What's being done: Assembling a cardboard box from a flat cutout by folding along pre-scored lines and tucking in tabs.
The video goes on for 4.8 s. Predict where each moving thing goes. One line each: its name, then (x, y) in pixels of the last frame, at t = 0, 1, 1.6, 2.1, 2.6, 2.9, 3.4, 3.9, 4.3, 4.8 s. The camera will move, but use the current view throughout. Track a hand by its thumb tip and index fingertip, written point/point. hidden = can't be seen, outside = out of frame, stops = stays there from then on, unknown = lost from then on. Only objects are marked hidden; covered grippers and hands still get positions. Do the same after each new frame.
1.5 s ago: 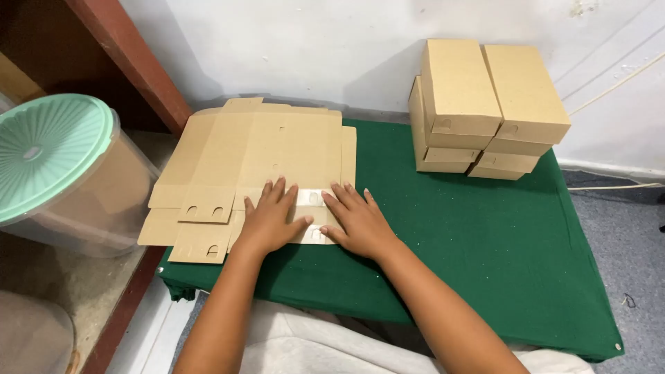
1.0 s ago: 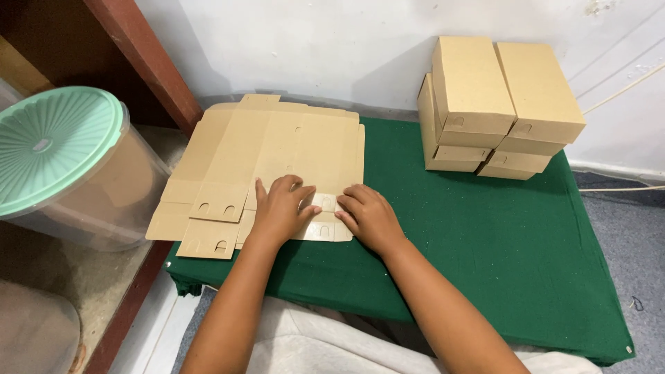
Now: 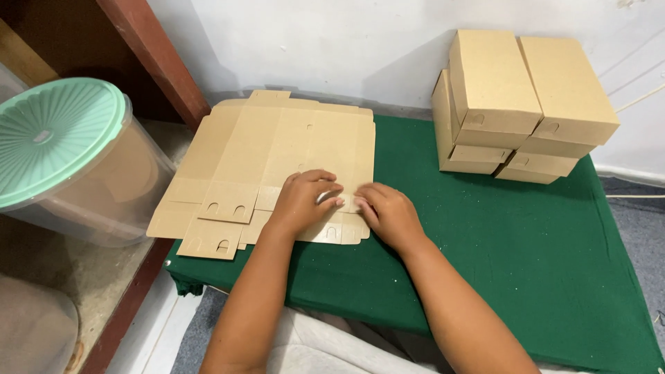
brown cardboard box cutout: (276, 160) (277, 160) (279, 157) (280, 156) (279, 154) (278, 150) (266, 151) (277, 171) (286, 151) (278, 169)
left hand: (339, 201)/(341, 190) (347, 203)/(349, 194) (353, 209)/(355, 190) (352, 204)/(352, 182) (328, 177)/(336, 160) (323, 169)/(328, 151) (308, 175)/(315, 164) (370, 246)/(367, 237) (307, 203)/(299, 186) (304, 208)/(285, 184)
right hand: (358, 202)/(356, 195) (355, 217)/(353, 197) (367, 193)/(368, 195) (372, 188)/(372, 191) (357, 202)/(376, 161) (351, 211)/(356, 187) (374, 183)/(368, 178) (370, 200)/(360, 192) (389, 191)/(373, 179) (377, 208)/(366, 199)

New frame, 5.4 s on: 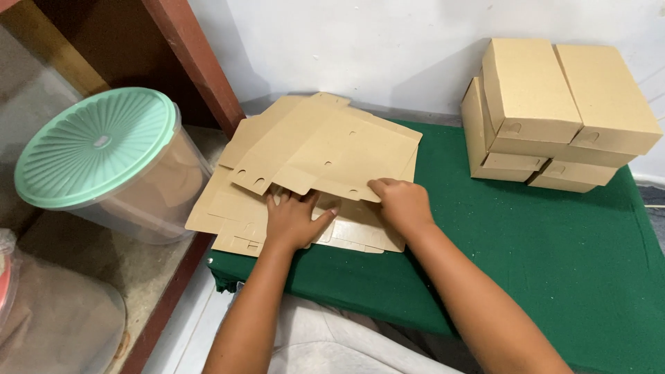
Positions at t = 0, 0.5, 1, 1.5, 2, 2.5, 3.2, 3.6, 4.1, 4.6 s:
brown cardboard box cutout: (317, 148) (343, 157) (345, 153) (360, 152) (369, 158) (366, 154) (378, 154) (372, 144) (381, 135) (378, 150)
left hand: (338, 210)/(320, 195) (335, 193)/(309, 176) (324, 175)/(322, 172) (353, 198)/(348, 204) (372, 203)/(379, 168) (370, 174)/(372, 172) (393, 206)/(378, 156) (366, 192)/(363, 158) (435, 187)/(444, 152) (408, 209)/(429, 171)
right hand: (384, 199)/(369, 188) (435, 205)/(429, 197) (436, 217)/(414, 190) (418, 213)/(418, 183) (431, 201)/(432, 182) (431, 203)/(430, 177) (450, 183)/(451, 172) (450, 185)/(450, 172) (427, 198)/(460, 154) (413, 212)/(433, 161)

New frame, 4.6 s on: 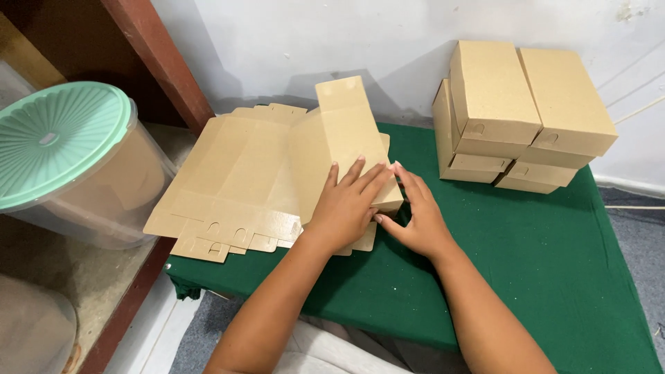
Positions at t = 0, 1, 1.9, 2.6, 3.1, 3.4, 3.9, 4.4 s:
brown cardboard box cutout: (341, 151) (347, 157) (308, 149) (316, 156) (323, 160) (328, 158) (324, 155) (335, 155)
left hand: (373, 211)/(392, 173) (309, 176)/(295, 159) (187, 175)/(200, 160) (355, 200)/(354, 191) (376, 201)/(374, 198) (371, 194)/(365, 187) (364, 179)/(365, 175) (386, 202)/(392, 196)
right hand: (377, 214)/(396, 162) (400, 189)/(407, 167) (398, 197)/(405, 189) (403, 197)/(410, 207) (401, 210)/(405, 202) (425, 183)/(409, 186) (435, 207)/(416, 194) (431, 183)/(433, 180)

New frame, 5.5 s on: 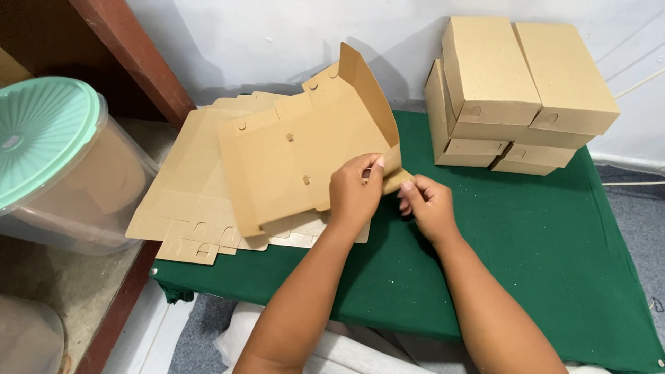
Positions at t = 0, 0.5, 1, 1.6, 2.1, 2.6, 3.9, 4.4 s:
brown cardboard box cutout: (315, 145) (321, 145) (320, 145) (325, 160) (323, 160) (319, 162) (317, 171) (315, 170)
left hand: (378, 163)/(382, 157) (365, 158)/(365, 148) (368, 156)/(378, 148) (398, 174)/(401, 169) (407, 175)/(407, 174) (407, 183)/(405, 182) (365, 195)/(347, 171) (369, 202)/(345, 172)
right hand: (404, 181)/(400, 195) (414, 181)/(408, 181) (414, 183)/(423, 154) (411, 181)/(411, 170) (408, 184)/(408, 186) (401, 194)/(408, 200) (393, 201)/(387, 176) (384, 208)/(385, 177)

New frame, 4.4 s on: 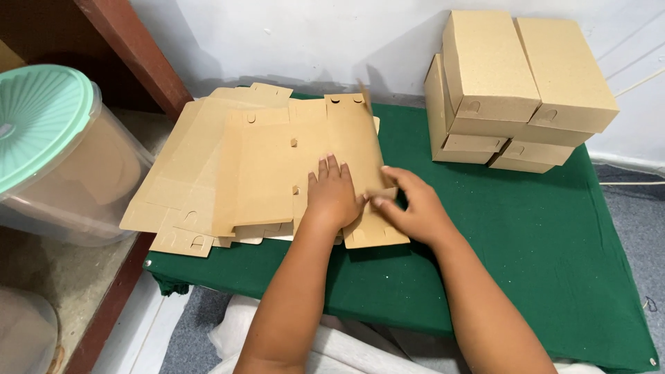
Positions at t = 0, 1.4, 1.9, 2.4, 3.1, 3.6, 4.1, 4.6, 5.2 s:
brown cardboard box cutout: (312, 164) (309, 169) (314, 167) (317, 166) (315, 169) (312, 164) (325, 166) (334, 166) (329, 171)
left hand: (365, 197)/(341, 167) (351, 168)/(348, 143) (383, 182)/(363, 163) (375, 176)/(369, 157) (370, 164)/(346, 135) (388, 172)/(383, 158) (369, 183)/(356, 169) (338, 155)/(343, 158) (277, 144)/(289, 137)
right hand: (380, 204)/(383, 172) (356, 220)/(359, 182) (367, 222)/(360, 184) (397, 185)/(387, 177) (406, 192)/(393, 180) (407, 187)/(391, 164) (407, 174)/(403, 153) (385, 182)/(376, 152) (343, 213)/(337, 180)

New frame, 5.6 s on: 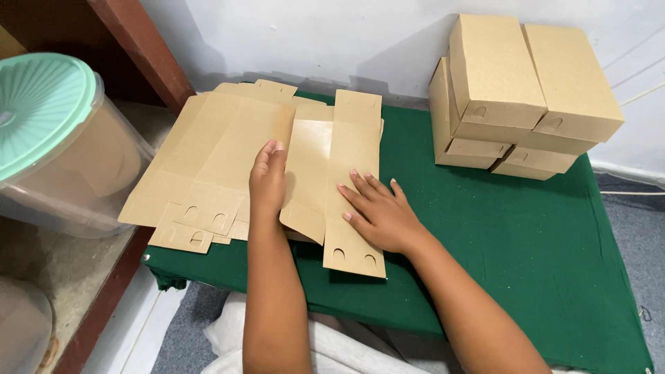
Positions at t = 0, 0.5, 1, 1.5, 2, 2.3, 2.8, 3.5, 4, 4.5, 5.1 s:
brown cardboard box cutout: (330, 177) (333, 171) (351, 172) (324, 158) (318, 153) (311, 150) (315, 147) (319, 145) (322, 146) (328, 146) (331, 145)
left hand: (280, 150)/(271, 143) (324, 149)/(345, 139) (393, 205)/(380, 174) (361, 197)/(355, 167) (420, 224)/(412, 181) (380, 176)/(381, 163) (362, 160)/(360, 148) (355, 159)/(353, 156) (357, 160)/(356, 151) (364, 162)/(365, 148) (364, 163)/(363, 146)
right hand: (344, 216)/(340, 189) (391, 190)/(376, 154) (470, 155)/(427, 146) (437, 163)/(438, 155) (420, 176)/(423, 161) (414, 173)/(416, 172) (393, 200)/(393, 204) (412, 175)/(413, 181) (410, 174)/(415, 187) (412, 171)/(416, 178) (421, 167)/(420, 180)

